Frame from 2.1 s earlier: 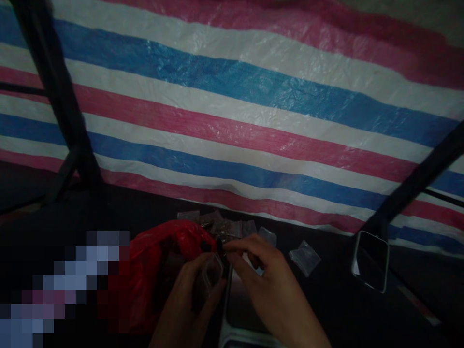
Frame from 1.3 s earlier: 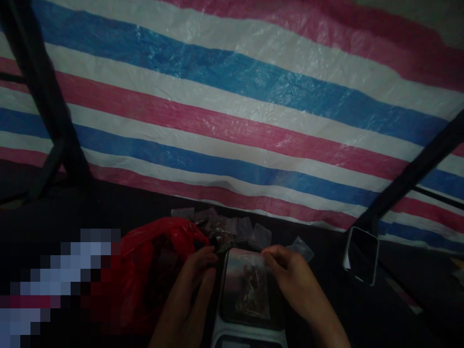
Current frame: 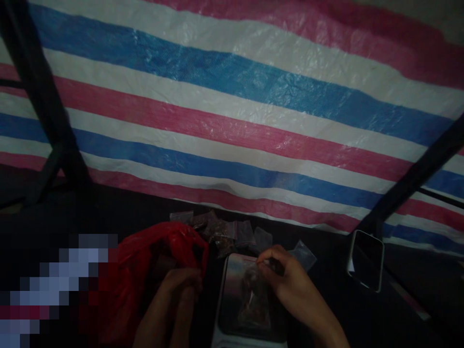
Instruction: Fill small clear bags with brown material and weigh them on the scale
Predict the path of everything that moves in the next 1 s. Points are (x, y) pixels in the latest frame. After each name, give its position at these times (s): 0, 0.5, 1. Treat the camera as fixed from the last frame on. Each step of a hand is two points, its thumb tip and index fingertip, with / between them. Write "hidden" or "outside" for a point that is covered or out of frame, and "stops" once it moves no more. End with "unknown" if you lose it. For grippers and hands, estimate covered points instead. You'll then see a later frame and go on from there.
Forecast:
small clear zip bag of brown material: (254, 298) (206, 278) (188, 273)
right hand: (259, 262)/(254, 268) (215, 257)/(218, 244) (194, 247)/(203, 239)

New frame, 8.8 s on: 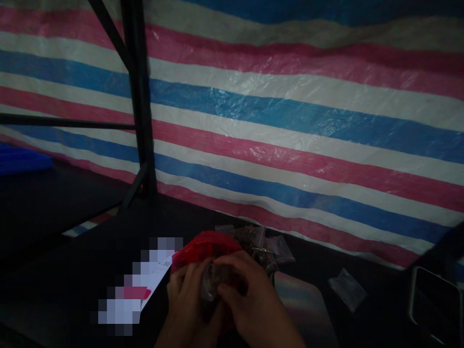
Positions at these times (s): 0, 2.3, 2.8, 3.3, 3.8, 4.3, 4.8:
small clear zip bag of brown material: (208, 284) hidden (166, 307) (178, 298) (192, 291) (204, 291) (169, 299)
small clear scoop cup: (220, 276) (214, 291) (215, 287) (216, 283) (218, 278) (219, 277) (225, 273)
right hand: (226, 294)/(209, 269) (229, 307)/(208, 286) (238, 314)/(216, 294) (230, 310)/(212, 287) (229, 295)/(211, 269) (228, 293)/(200, 273) (238, 281)/(219, 261)

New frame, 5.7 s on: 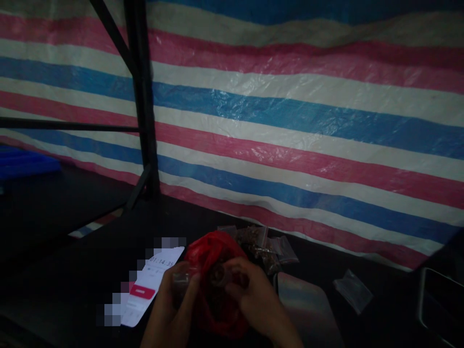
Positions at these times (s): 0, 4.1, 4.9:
small clear zip bag of brown material: (180, 286) hidden (194, 310)
small clear scoop cup: (221, 276) hidden (224, 299)
right hand: (230, 290)/(219, 271) (227, 325)/(222, 316) (237, 310)/(211, 295)

